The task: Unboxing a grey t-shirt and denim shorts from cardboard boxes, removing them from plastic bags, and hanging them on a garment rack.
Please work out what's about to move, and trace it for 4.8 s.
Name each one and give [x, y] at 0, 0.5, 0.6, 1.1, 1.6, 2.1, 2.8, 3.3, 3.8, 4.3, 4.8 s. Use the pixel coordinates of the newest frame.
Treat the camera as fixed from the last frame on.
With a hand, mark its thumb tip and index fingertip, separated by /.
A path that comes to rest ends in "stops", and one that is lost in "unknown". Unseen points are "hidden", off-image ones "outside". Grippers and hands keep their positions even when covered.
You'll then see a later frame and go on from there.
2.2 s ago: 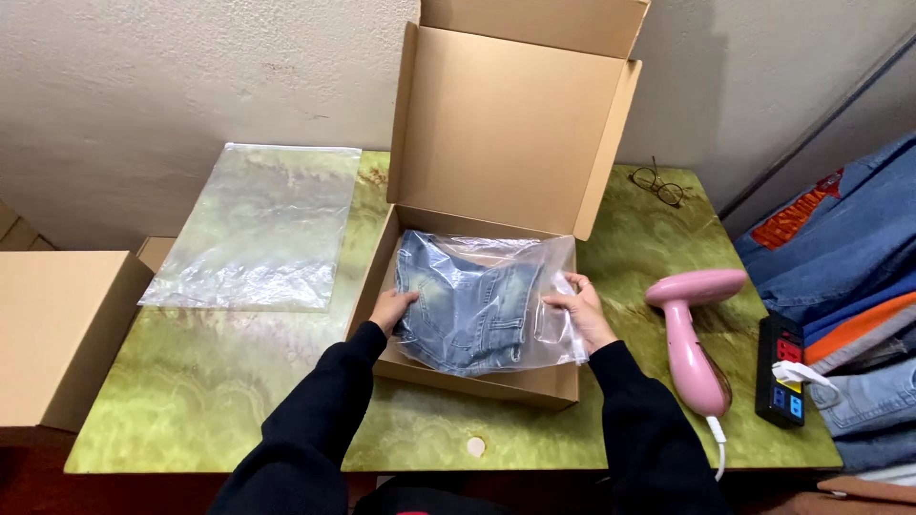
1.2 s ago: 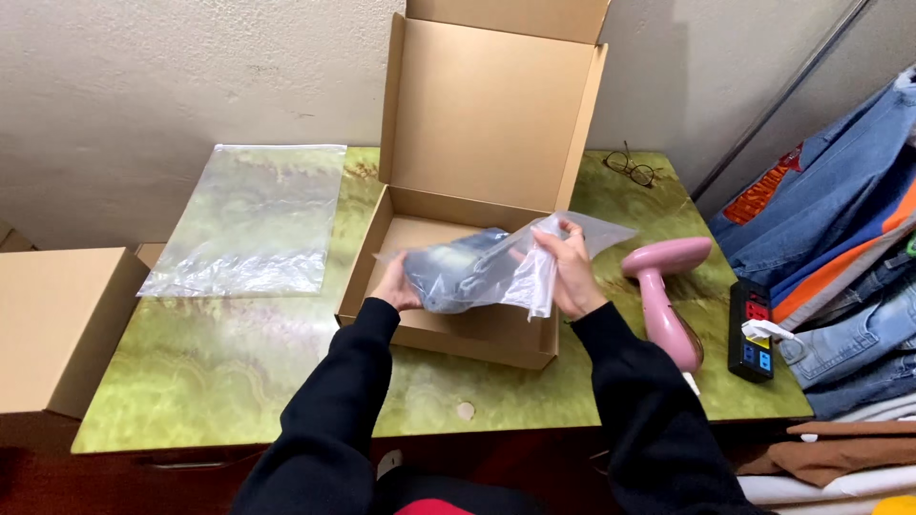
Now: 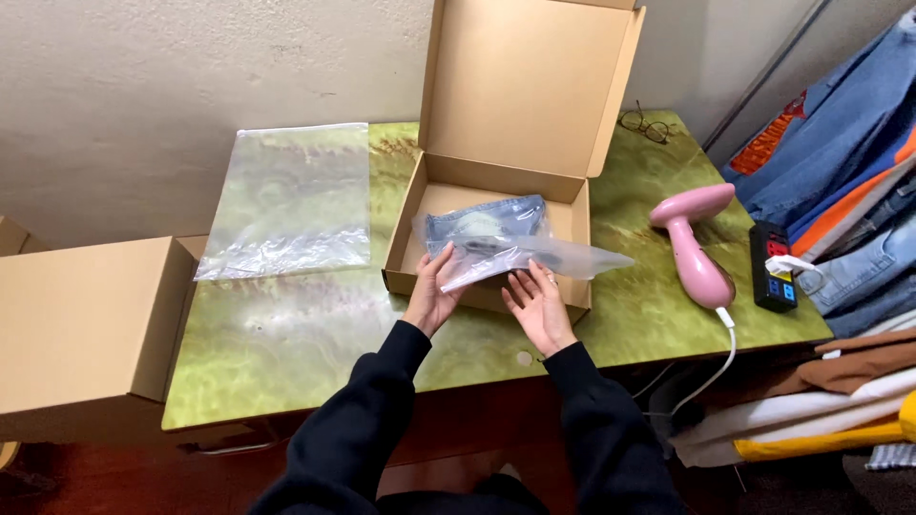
blue denim shorts: [484, 236] [479, 241] [479, 241] [498, 239] [534, 241] [534, 241] [534, 241] [534, 241] [534, 241] [534, 241] [508, 243]
clear plastic zip bag: [501, 246] [496, 256] [494, 255] [523, 259] [550, 258] [561, 255] [603, 259] [640, 264] [615, 261] [675, 259] [647, 253]
left hand: [454, 242]/[431, 252] [447, 279]/[457, 284] [438, 276]/[442, 279] [461, 271]/[501, 270] [567, 279]/[565, 286] [649, 300]/[636, 319] [495, 277]/[499, 289] [458, 279]/[464, 302] [516, 260]/[492, 245] [485, 216]/[476, 221] [484, 218]/[481, 224]
right hand: [530, 263]/[534, 268] [582, 285]/[557, 298] [584, 282]/[559, 290] [615, 301]/[611, 307] [663, 295]/[645, 315] [644, 298]/[653, 317] [664, 283]/[674, 296] [692, 266]/[642, 286] [585, 277]/[600, 288] [577, 289]/[579, 319] [522, 301]/[502, 265]

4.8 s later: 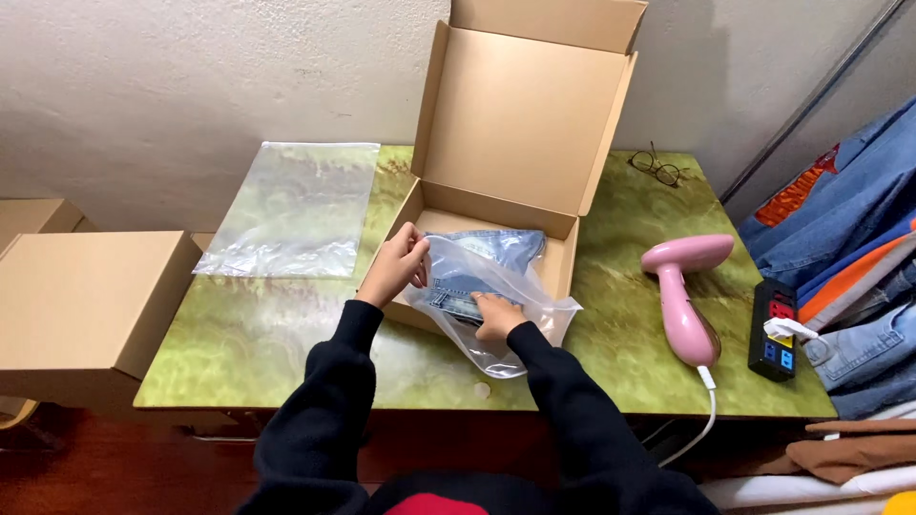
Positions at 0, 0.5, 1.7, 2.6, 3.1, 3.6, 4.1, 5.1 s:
blue denim shorts: [479, 272] [480, 271] [554, 210] [803, 281] [705, 222] [370, 321] outside outside
clear plastic zip bag: [487, 296] [468, 283] [618, 228] [475, 290] [514, 352] [514, 352] [514, 352] hidden
left hand: [428, 244]/[425, 250] [439, 230]/[434, 237] [461, 197]/[451, 200] [335, 223]/[335, 226] [381, 252]/[321, 251] [257, 313]/[263, 275] outside outside
right hand: [483, 332]/[472, 293] [478, 326]/[475, 310] [626, 233]/[628, 218] [852, 291]/[831, 280] [788, 248]/[772, 242] [414, 266]/[392, 268] [111, 494]/[102, 500] outside

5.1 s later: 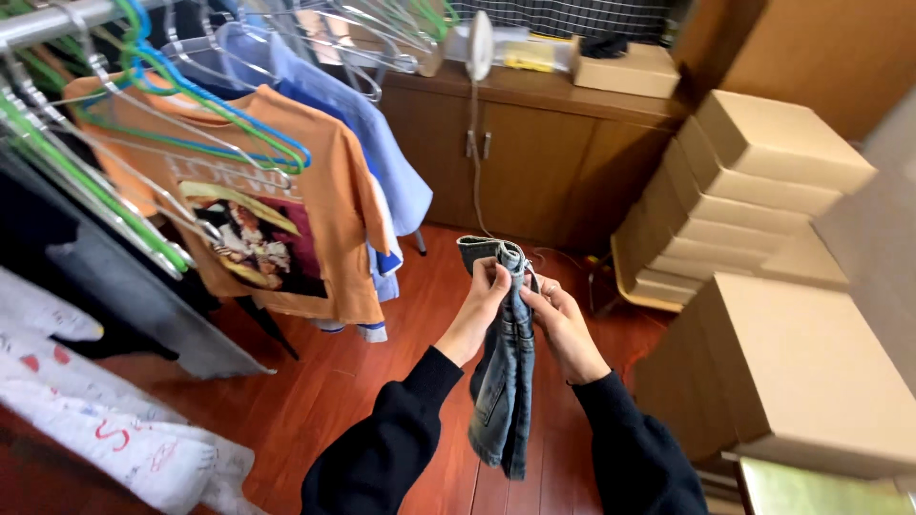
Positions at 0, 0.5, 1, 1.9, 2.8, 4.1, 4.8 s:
blue denim shorts: [502, 351] [458, 333] [289, 384] [148, 374] [228, 362] [575, 398] [561, 423]
silver wire hanger: [136, 172] [136, 172] [136, 172] [111, 178] [199, 203] [544, 291] [501, 331]
left hand: [507, 260]/[505, 268] [400, 307]/[398, 310] [64, 363]/[23, 391] [47, 335]/[17, 353] [66, 309]/[46, 332] [463, 278]/[402, 221] [434, 284]/[429, 314]
right hand: [518, 289]/[516, 289] [482, 250]/[481, 270] [411, 239]/[413, 252] [174, 265]/[188, 260] [339, 268]/[339, 264] [703, 361]/[697, 358] [696, 415]/[696, 438]

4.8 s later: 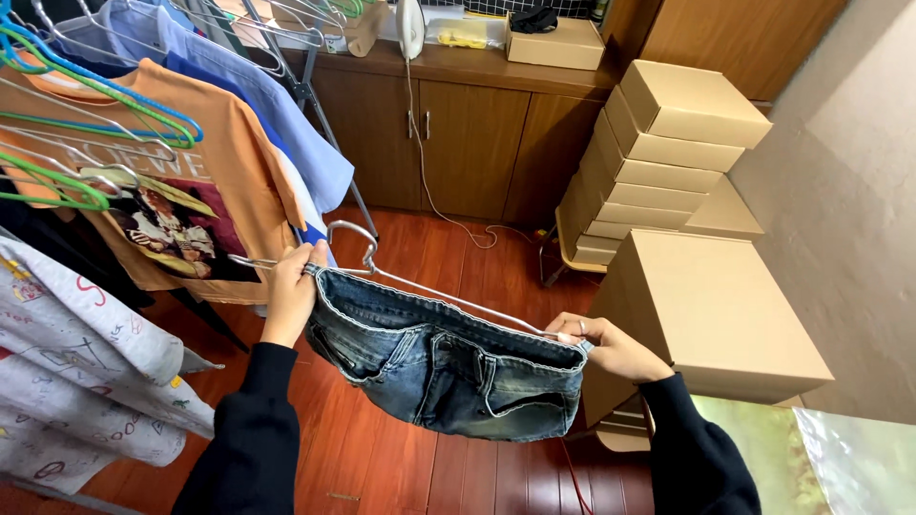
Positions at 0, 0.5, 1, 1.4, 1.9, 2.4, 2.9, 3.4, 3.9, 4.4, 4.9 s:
blue denim shorts: [444, 360] [465, 377] [474, 373] [470, 368] [444, 359] [436, 354] [447, 352] [463, 364] [460, 352] [448, 355] [454, 367]
silver wire hanger: [376, 278] [386, 284] [388, 282] [404, 290] [406, 287] [408, 282] [435, 289] [472, 300] [509, 292] [513, 287] [524, 291]
left hand: [323, 243]/[324, 274] [341, 256]/[342, 284] [345, 257]/[348, 274] [366, 259]/[361, 289] [355, 270]/[352, 294] [352, 263]/[353, 283] [379, 268]/[379, 283] [424, 279]/[419, 297] [365, 271]/[356, 270] [331, 266]/[338, 267] [358, 309]/[366, 309]
right hand: [557, 338]/[560, 360] [569, 356]/[543, 336] [584, 347]/[527, 324] [555, 350]/[507, 317] [572, 323]/[556, 316] [543, 315]/[541, 319] [495, 305]/[499, 304] [457, 285]/[468, 300] [492, 280]/[507, 298] [496, 279]/[518, 298] [508, 283]/[529, 303]

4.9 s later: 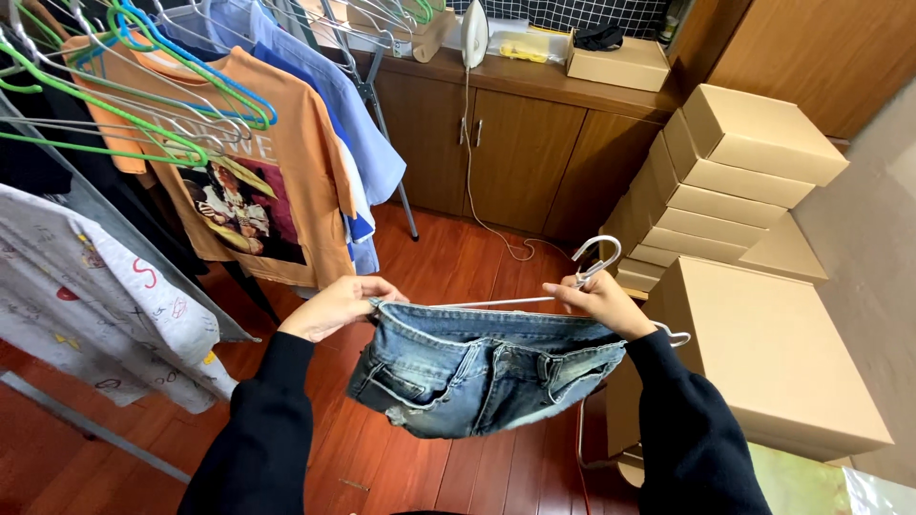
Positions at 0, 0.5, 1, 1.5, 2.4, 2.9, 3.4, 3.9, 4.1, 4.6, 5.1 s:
blue denim shorts: [484, 368] [481, 363] [488, 369] [485, 373] [445, 350] [439, 343] [433, 356] [393, 326] [334, 306] [163, 272] [59, 193]
silver wire hanger: [565, 299] [570, 296] [555, 307] [521, 299] [474, 281] [442, 269] [426, 265] [351, 257] [294, 243] [95, 180] outside
left hand: [399, 298]/[405, 300] [383, 315]/[408, 309] [390, 327]/[403, 327] [388, 290]/[392, 293] [368, 294]/[349, 307] [336, 282]/[331, 294] [333, 278]/[323, 285] [236, 264]/[230, 254] [145, 241]/[148, 238] [20, 180]/[11, 185] outside
right hand: [547, 292]/[567, 314] [551, 286]/[570, 311] [535, 301]/[556, 323] [502, 296]/[522, 317] [542, 301]/[548, 302] [555, 299]/[565, 312] [544, 295]/[552, 309] [472, 280]/[475, 293] [423, 269]/[426, 280] [251, 209]/[256, 226] [138, 156]/[144, 174]

